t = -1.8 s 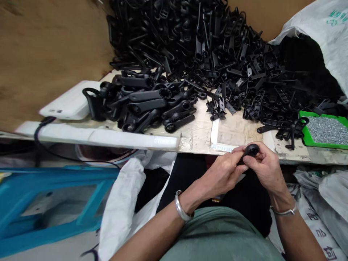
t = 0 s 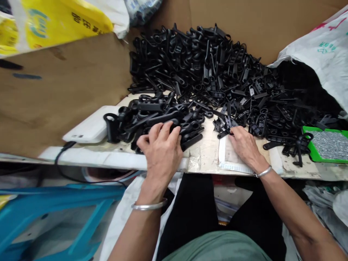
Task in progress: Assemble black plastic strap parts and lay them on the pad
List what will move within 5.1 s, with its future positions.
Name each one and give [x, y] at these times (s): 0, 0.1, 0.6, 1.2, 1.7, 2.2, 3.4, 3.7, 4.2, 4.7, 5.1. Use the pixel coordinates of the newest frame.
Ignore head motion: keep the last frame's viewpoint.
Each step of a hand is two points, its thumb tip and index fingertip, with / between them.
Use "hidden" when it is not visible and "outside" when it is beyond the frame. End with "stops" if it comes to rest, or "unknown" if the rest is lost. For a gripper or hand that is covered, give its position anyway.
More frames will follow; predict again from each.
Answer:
flat black cover strip: [231, 132] [233, 132] [267, 162] [268, 161] [255, 147] [244, 144] [251, 160] [246, 168] [164, 117] hidden hidden
black ring-ended strap part: hidden hidden hidden [272, 146] [241, 145] [242, 148] [251, 160] [246, 169] [164, 116] [155, 117] [155, 117]
black ring-ended strap part: [273, 144] [273, 144] [273, 144] [273, 144] [273, 144] [273, 144] [273, 144] [273, 144] [265, 146] [244, 154] [207, 155]
left hand: [179, 135]/[184, 128] [182, 135]/[185, 129] [245, 147]/[249, 145] [267, 150]/[270, 153] [238, 128]/[240, 133] [241, 134]/[241, 137] [252, 167]/[254, 162] [244, 174]/[243, 185] [169, 124]/[168, 111] [195, 131]/[195, 126] [212, 146]/[215, 148]
right hand: [232, 137]/[230, 134] [236, 136]/[233, 135] [280, 168]/[273, 163] [272, 165]/[266, 159] [260, 158]/[257, 148] [248, 156]/[242, 147] [259, 155]/[255, 149] [251, 164]/[246, 159] [273, 147]/[271, 140] [244, 158]/[241, 156] [237, 141]/[237, 138]

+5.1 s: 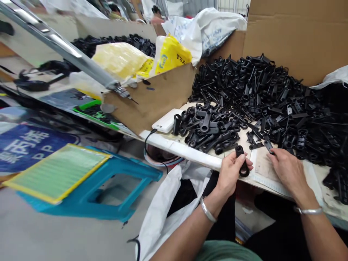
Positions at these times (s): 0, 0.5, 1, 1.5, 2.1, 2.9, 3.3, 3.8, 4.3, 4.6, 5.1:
black ring-ended strap part: [242, 161] [250, 169] [257, 174] [261, 172] [268, 177] [212, 129] [195, 113] hidden hidden hidden hidden
flat black cover strip: [269, 146] [267, 150] [271, 160] [261, 167] [268, 175] [211, 128] hidden hidden hidden hidden hidden
flat black cover strip: [256, 146] [256, 146] [256, 146] [256, 146] [256, 146] [255, 146] [255, 153] [305, 186] [316, 181] [291, 169] [290, 168]
black ring-ended strap part: hidden hidden hidden hidden hidden hidden hidden [290, 143] [291, 159] [288, 171] [289, 171]
left hand: [248, 153]/[248, 156] [246, 156]/[256, 160] [262, 172]/[262, 167] [263, 167]/[268, 168] [268, 184]/[274, 183] [210, 137]/[211, 127] [193, 112]/[193, 110] [295, 155]/[295, 159] [296, 160]/[298, 158] [296, 170]/[299, 167] [294, 174]/[299, 165]
right hand: [268, 155]/[267, 153] [272, 157]/[269, 154] [272, 166]/[270, 161] [262, 176]/[261, 169] [269, 177]/[266, 165] [259, 149]/[255, 146] [261, 157]/[259, 157] [315, 190]/[308, 188] [322, 182]/[315, 177] [296, 171]/[293, 168] [295, 170]/[293, 168]

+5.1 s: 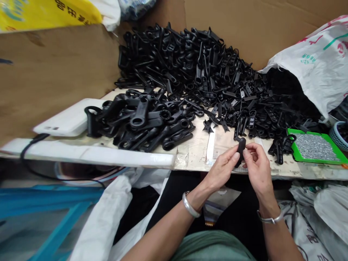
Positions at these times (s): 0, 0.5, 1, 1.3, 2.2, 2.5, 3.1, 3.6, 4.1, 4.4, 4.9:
flat black cover strip: [241, 149] [242, 154] [242, 156] [239, 159] [227, 160] [164, 129] hidden hidden hidden hidden hidden
black ring-ended strap part: [240, 152] [242, 155] [241, 156] [238, 160] [228, 161] [165, 131] [116, 110] hidden hidden hidden hidden
left hand: [242, 153]/[248, 144] [240, 162]/[247, 150] [237, 164]/[245, 154] [239, 165]/[244, 155] [228, 167]/[234, 155] [160, 143]/[163, 126] [125, 115]/[128, 109] [121, 119]/[125, 110] [148, 129]/[136, 114] [157, 129]/[141, 110] [159, 125]/[143, 106]
right hand: [244, 149]/[245, 148] [244, 148]/[241, 141] [247, 151]/[246, 147] [242, 156]/[242, 150] [231, 152]/[229, 150] [214, 132]/[210, 124] [220, 123]/[212, 117] [233, 139]/[233, 129] [247, 137]/[249, 128] [247, 141]/[249, 131] [256, 142]/[255, 134]

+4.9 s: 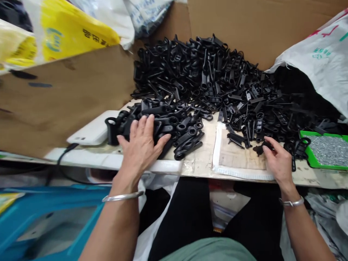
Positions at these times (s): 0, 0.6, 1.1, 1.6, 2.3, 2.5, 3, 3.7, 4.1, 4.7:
flat black cover strip: [261, 149] [272, 152] [325, 182] [297, 173] [252, 162] [252, 162] [255, 161] [243, 177] [233, 183] [250, 173]
black ring-ended strap part: hidden hidden [294, 148] [265, 149] [220, 156] [219, 158] [220, 159] [224, 161] stops
left hand: [168, 132]/[154, 115] [256, 155]/[256, 155] [297, 168]/[299, 174] [258, 140]/[262, 140] [216, 144]/[227, 144] [216, 146]/[227, 146] [213, 147]/[219, 150] [226, 159]/[227, 151] stops
right hand: [265, 146]/[264, 137] [278, 157]/[276, 154] [331, 182]/[334, 181] [301, 175]/[303, 173] [258, 171]/[247, 165] [253, 169]/[248, 160] [254, 165]/[251, 157] [245, 179]/[246, 166] [233, 180]/[228, 175] [250, 177]/[249, 167]

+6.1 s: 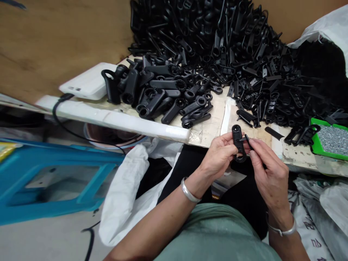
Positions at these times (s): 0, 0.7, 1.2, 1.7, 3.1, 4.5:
flat black cover strip: [248, 142] [252, 137] [247, 136] [250, 146] [236, 142] [248, 152]
black ring-ended strap part: [239, 143] [243, 140] [245, 140] [249, 147] [235, 140] [250, 151]
left hand: [243, 152]/[246, 137] [252, 150]/[255, 135] [251, 156]/[257, 135] [250, 156]/[258, 151] [250, 144]/[244, 137] [256, 161]/[246, 171]
right hand: [252, 153]/[246, 140] [252, 148]/[253, 139] [248, 146]/[245, 138] [251, 142]/[247, 132] [247, 150]/[245, 148] [258, 144]/[249, 144]

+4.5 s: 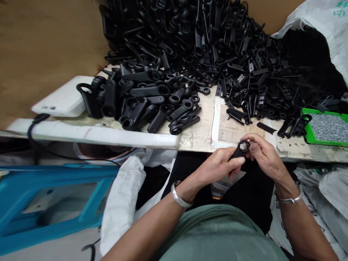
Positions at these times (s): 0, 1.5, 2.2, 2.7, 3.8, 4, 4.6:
flat black cover strip: [239, 152] [244, 156] [166, 99] hidden hidden hidden hidden
black ring-ended strap part: [240, 151] [244, 156] [167, 99] [168, 105] [166, 113] stops
flat black cover strip: [235, 118] [235, 118] [235, 118] [235, 118] [274, 163] [271, 158] [272, 157]
left hand: [247, 160]/[239, 171] [238, 166]/[244, 165] [172, 105]/[170, 98] [175, 106]/[170, 98] [225, 118]/[230, 120] [223, 103]/[226, 107] [261, 98]/[260, 103]
right hand: [247, 143]/[239, 143] [236, 159]/[239, 155] [273, 138]/[271, 134] [241, 125]/[238, 125] [272, 162]/[268, 164] [270, 159]/[268, 160] [271, 159]/[268, 161]

